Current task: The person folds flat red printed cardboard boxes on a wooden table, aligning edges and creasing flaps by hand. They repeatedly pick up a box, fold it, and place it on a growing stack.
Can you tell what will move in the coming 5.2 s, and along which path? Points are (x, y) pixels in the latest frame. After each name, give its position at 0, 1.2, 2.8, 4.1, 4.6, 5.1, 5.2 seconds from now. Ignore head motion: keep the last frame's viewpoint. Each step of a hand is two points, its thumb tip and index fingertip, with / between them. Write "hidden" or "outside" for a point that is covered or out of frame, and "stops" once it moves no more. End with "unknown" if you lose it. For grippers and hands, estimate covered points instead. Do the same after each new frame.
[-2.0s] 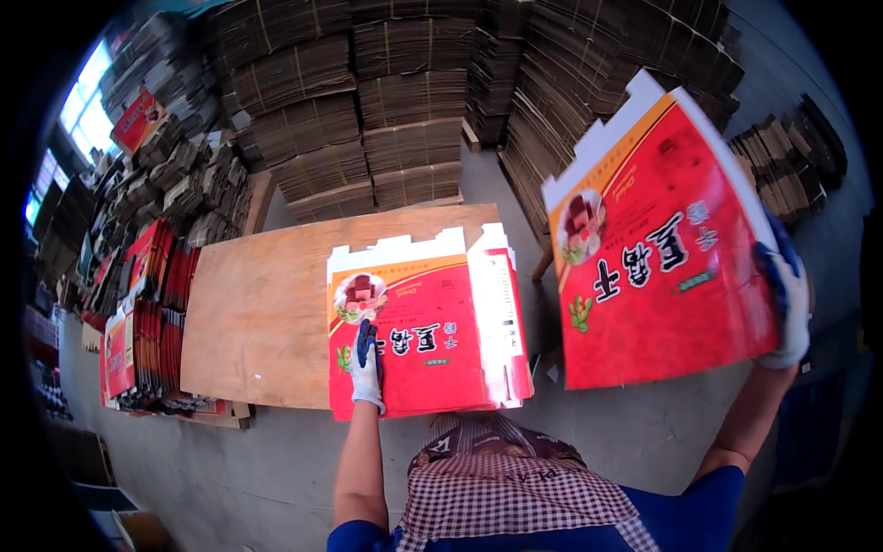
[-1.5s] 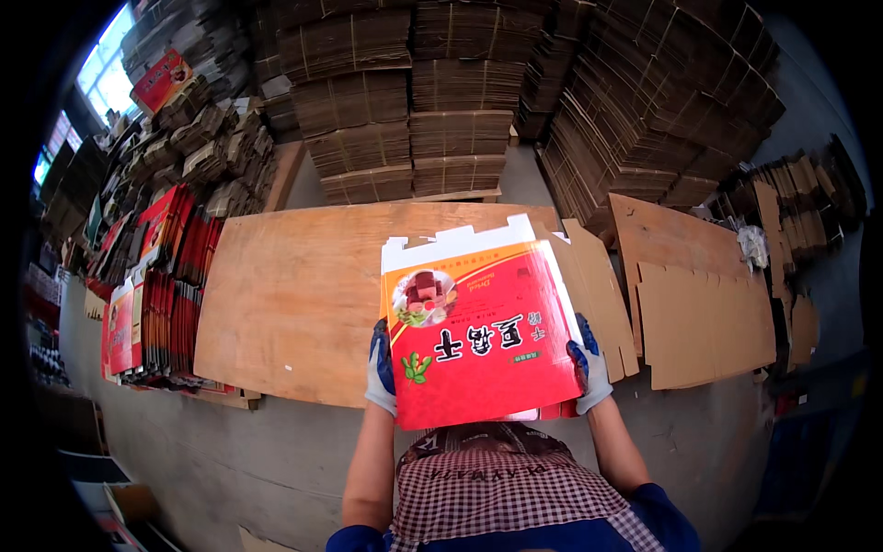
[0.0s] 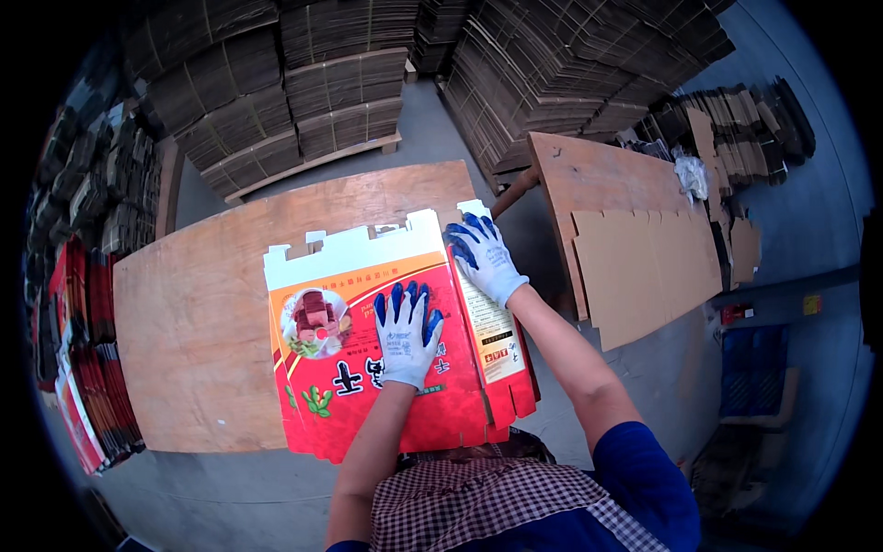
red printed cardboard box: (648, 269) (648, 269) (399, 336) (395, 338) (389, 339) (381, 334) (381, 334)
left hand: (437, 322)/(423, 291) (415, 320)/(403, 288) (275, 340)/(262, 323) (421, 321)/(400, 286) (416, 319)/(393, 285) (405, 319)/(381, 287) (402, 320)/(380, 287)
right hand: (456, 252)/(452, 231) (557, 338)/(588, 310) (470, 379)/(462, 372) (453, 258)/(449, 233) (449, 278)/(452, 248) (545, 346)/(577, 314) (567, 336)/(602, 303)

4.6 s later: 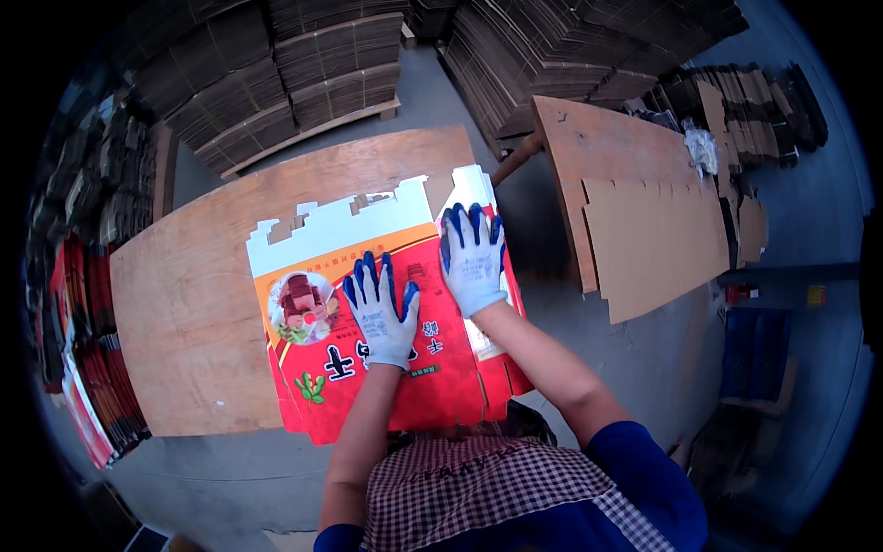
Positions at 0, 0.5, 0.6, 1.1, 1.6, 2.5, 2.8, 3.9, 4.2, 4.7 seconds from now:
red printed cardboard box: (658, 241) (658, 241) (658, 241) (666, 241) (675, 251) (398, 318) (411, 308) (391, 315) (386, 310) (400, 304)
left hand: (410, 292)/(384, 257) (398, 293)/(372, 260) (395, 293)/(371, 260) (392, 291)/(370, 260) (326, 322)/(321, 295) (401, 293)/(380, 257) (429, 288)/(410, 252) (431, 291)/(412, 258) (424, 291)/(407, 257) (408, 292)/(393, 258)
right hand: (444, 248)/(447, 217) (547, 318)/(580, 286) (570, 308)/(606, 274) (617, 285)/(624, 261) (806, 350)/(808, 292) (491, 365)/(499, 330) (577, 282)/(576, 269) (448, 228)/(442, 208) (454, 268)/(449, 238) (563, 312)/(595, 285)

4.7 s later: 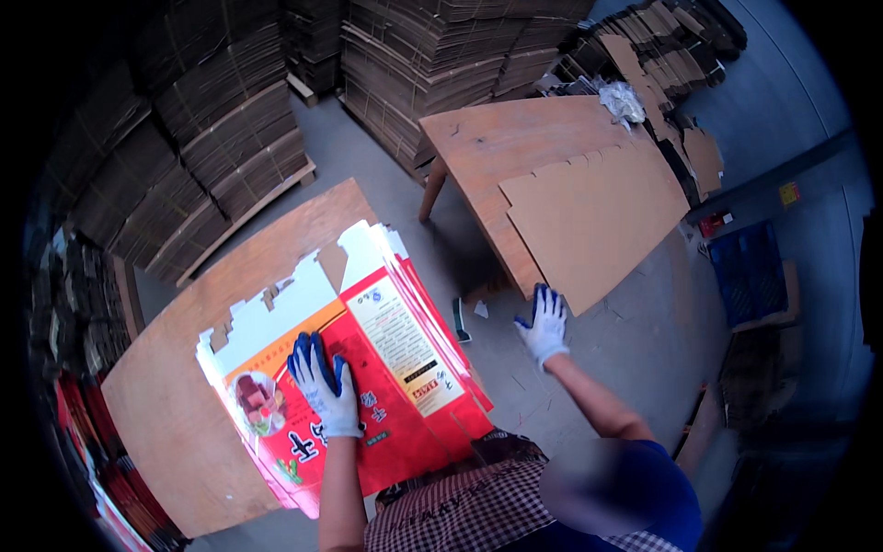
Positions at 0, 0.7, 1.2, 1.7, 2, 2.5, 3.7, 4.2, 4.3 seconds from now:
red printed cardboard box: (596, 221) (599, 219) (395, 348) (342, 397) (337, 393) (337, 390) (329, 384) (351, 367) (351, 367)
red printed cardboard box: hidden hidden (595, 230) (595, 230) (595, 230) (595, 230) (595, 230) (608, 215) (609, 214)
left hand: (340, 362)/(316, 336) (322, 374)/(300, 350) (258, 412)/(268, 378) (244, 422)/(220, 408) (357, 357)/(325, 331) (369, 354)/(338, 330) (358, 358)/(328, 332) (339, 365)/(315, 342) (338, 364)/(314, 341)
right hand: (518, 326)/(541, 288) (622, 243)/(625, 210) (614, 317)/(583, 258) (432, 398)/(435, 362) (452, 383)/(453, 355) (440, 300)/(428, 280) (438, 400)/(430, 369) (555, 295)/(574, 264) (557, 289)/(571, 265)

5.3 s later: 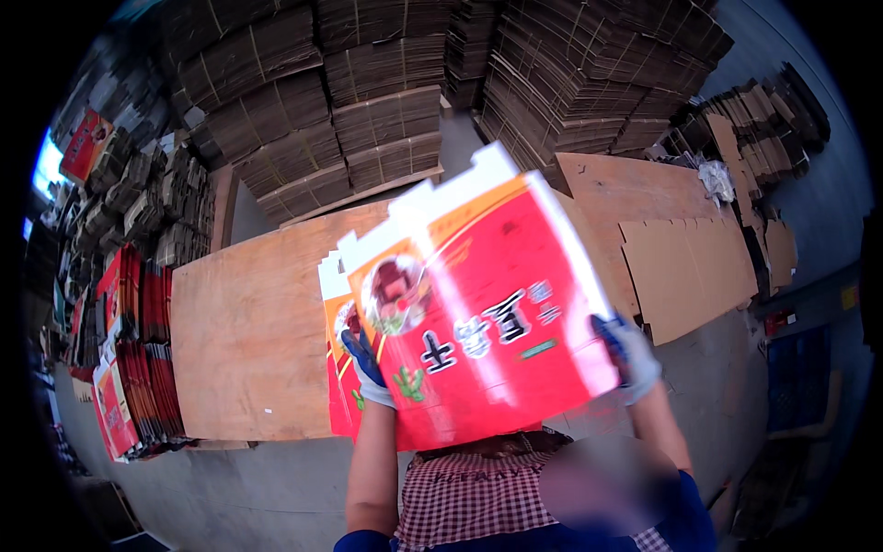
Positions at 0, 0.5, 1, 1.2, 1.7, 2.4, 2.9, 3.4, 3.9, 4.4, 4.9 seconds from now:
red printed cardboard box: (476, 310) (459, 334) (464, 334) (450, 333) (443, 336) (435, 337) (436, 339) (436, 339) (436, 339) hidden hidden
red printed cardboard box: (690, 272) (690, 272) (690, 272) (690, 272) (690, 272) (690, 272) (683, 265) (692, 264) (674, 237) (464, 337) (461, 331)
left hand: (349, 331)/(365, 312) (397, 318)/(375, 290) (486, 320)/(472, 290) (487, 321)/(473, 290) (487, 322)/(473, 293) (476, 319)/(466, 287) (465, 318)/(450, 290) (465, 317)/(452, 287) (391, 330)/(397, 309) (343, 338)/(339, 318) (499, 313)/(487, 284)
right hand: (609, 318)/(599, 309) (518, 380)/(513, 379) (608, 302)/(602, 294) (562, 280)/(559, 258) (501, 260)/(499, 238) (511, 335)/(514, 306) (631, 331)/(655, 306) (680, 297)/(684, 275) (838, 313)/(830, 271) (556, 370)/(567, 338) (602, 335)/(608, 313)

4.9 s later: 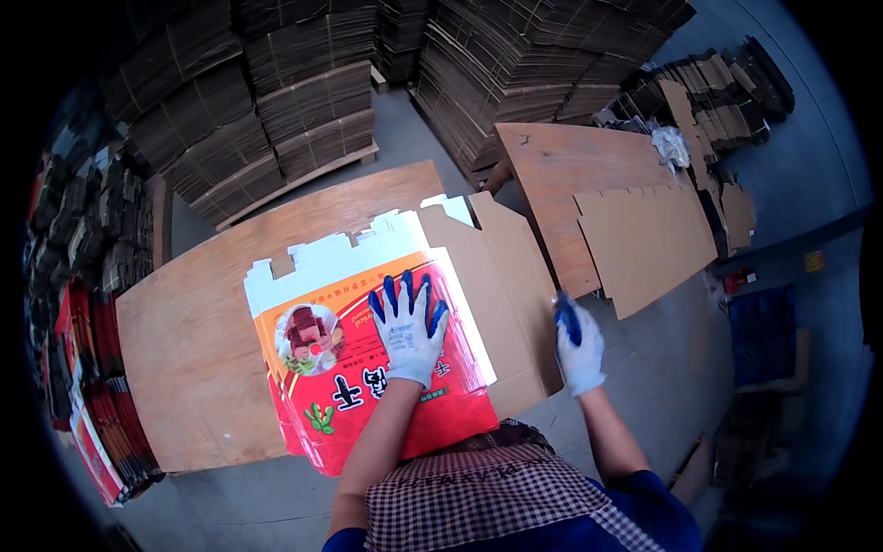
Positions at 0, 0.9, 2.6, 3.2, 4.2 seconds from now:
red printed cardboard box: (400, 338) (393, 338) (386, 323) stops
red printed cardboard box: (646, 246) (646, 246) (646, 246) (662, 240) (664, 235)
left hand: (440, 312)/(424, 282) (442, 317)/(430, 286) (393, 316)/(376, 290) (387, 319)/(370, 293) (355, 335)/(345, 311)
right hand: (556, 327)/(561, 302) (447, 251)/(443, 233) (586, 306)/(604, 276) (585, 306)/(604, 279) (762, 252)/(753, 234)

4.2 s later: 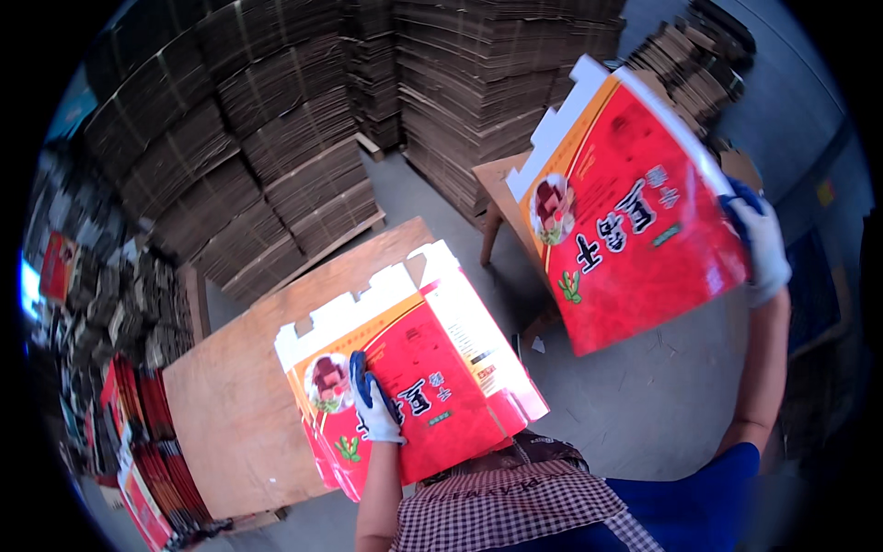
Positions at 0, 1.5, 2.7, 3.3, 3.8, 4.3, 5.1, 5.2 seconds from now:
red printed cardboard box: (628, 221) (416, 380) (405, 378) (404, 375) stops
red printed cardboard box: hidden (647, 236) (647, 236) (647, 236) (647, 236) (651, 227) (620, 252) (612, 252)
left hand: (370, 377)/(359, 359) (438, 355)/(416, 334) (443, 357)/(421, 333) (429, 356)/(405, 331) (394, 367)/(365, 350) (387, 395)/(357, 369) (369, 409)/(341, 391) (371, 405)/(345, 386)
right hand: (725, 197)/(713, 183) (564, 309)/(555, 304) (429, 293)/(425, 274) (503, 404)/(511, 369) (647, 302)/(649, 312) (644, 283)/(647, 280) (565, 331)/(593, 301) (551, 342)/(568, 305)

